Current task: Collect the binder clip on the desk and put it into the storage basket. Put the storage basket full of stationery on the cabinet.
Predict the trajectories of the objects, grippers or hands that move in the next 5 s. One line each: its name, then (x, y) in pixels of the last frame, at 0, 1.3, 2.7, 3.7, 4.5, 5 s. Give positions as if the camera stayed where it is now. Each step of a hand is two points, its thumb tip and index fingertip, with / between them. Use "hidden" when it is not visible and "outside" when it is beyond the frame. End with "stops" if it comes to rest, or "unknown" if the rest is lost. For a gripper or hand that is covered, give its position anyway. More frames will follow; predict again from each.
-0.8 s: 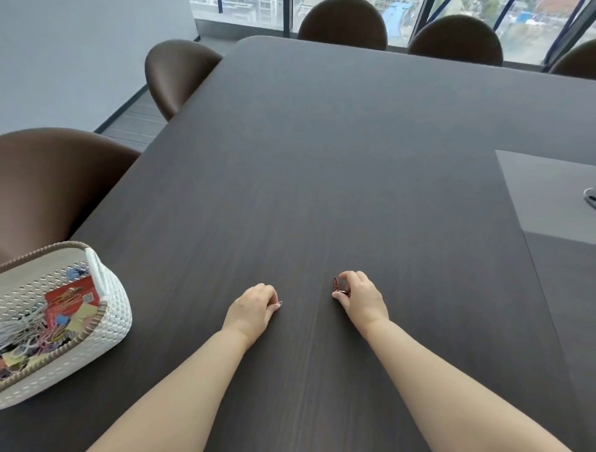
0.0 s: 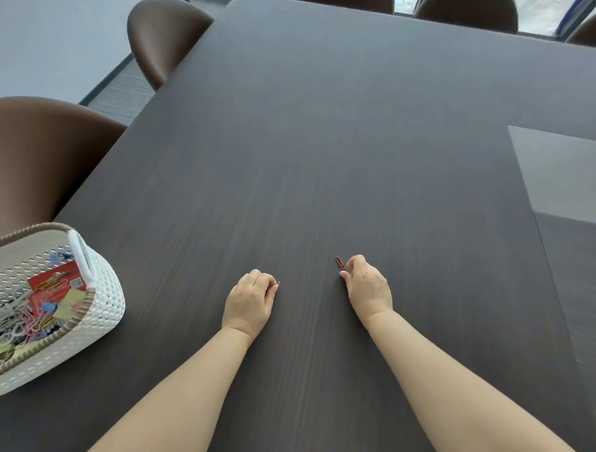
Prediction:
white woven storage basket: (47, 306) (47, 306) outside outside outside outside
red binder clip: (342, 266) (15, 293) hidden hidden hidden hidden
small pink binder clip: (277, 282) outside hidden hidden hidden hidden
left hand: (275, 284)/(269, 291) outside outside unknown
right hand: (345, 269)/(352, 266) (10, 286)/(20, 287) outside outside outside outside

